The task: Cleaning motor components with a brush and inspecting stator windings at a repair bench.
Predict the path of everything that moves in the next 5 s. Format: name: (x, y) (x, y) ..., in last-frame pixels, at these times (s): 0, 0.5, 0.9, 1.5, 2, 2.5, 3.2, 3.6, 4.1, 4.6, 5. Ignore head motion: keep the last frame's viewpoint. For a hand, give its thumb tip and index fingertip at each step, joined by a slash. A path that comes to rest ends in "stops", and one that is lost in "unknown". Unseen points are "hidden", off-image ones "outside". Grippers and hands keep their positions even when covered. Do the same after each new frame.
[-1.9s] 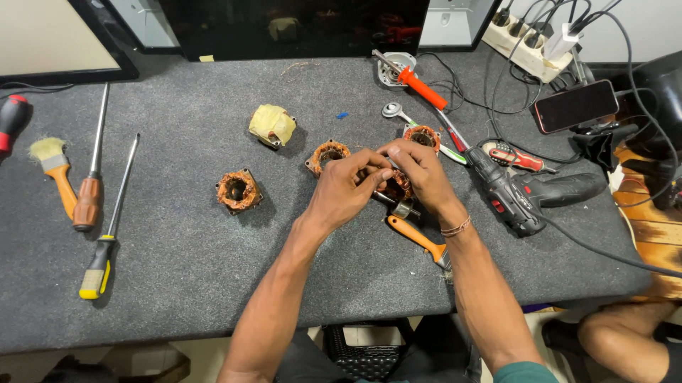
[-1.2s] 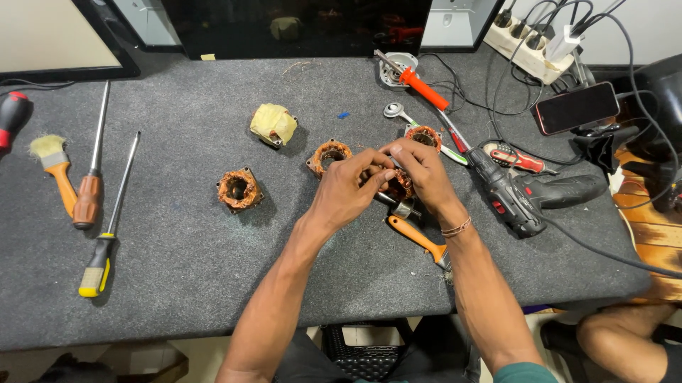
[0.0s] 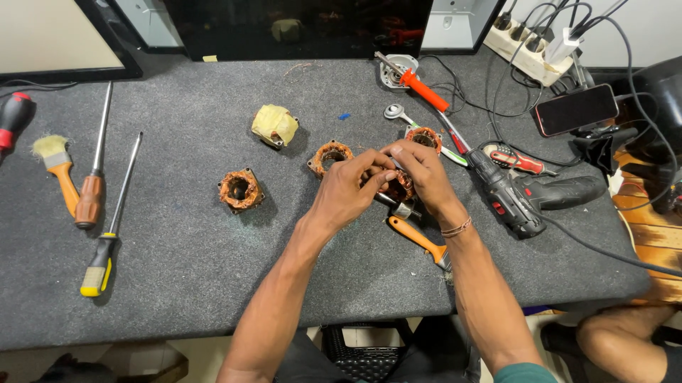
copper-wound motor stator: (396, 184) (398, 184) (399, 183) (402, 180) (404, 179) (406, 175) stops
right hand: (392, 146)/(375, 152) (392, 144)/(374, 150) (394, 143)/(376, 150) (398, 141)/(379, 149) (395, 140)/(378, 147) (403, 139)/(384, 146) (410, 140)/(390, 144) stops

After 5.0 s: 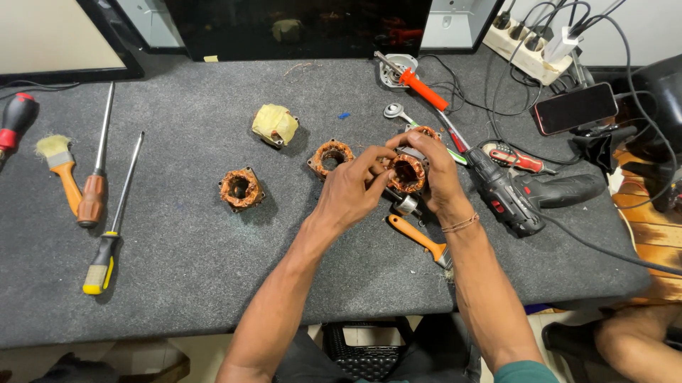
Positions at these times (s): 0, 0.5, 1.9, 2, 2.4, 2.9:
copper-wound motor stator: (406, 171) (410, 163) (431, 151) (433, 151) (440, 152) (451, 150)
left hand: (390, 176)/(396, 158) (399, 177)/(402, 175) (434, 230)/(435, 226) (432, 222)/(430, 221) (442, 249)/(439, 250) (440, 250)/(437, 254)
right hand: (409, 136)/(387, 143) (426, 126)/(398, 134) (466, 123)/(431, 124) (467, 123)/(432, 120) (482, 125)/(448, 123) (478, 126)/(449, 121)

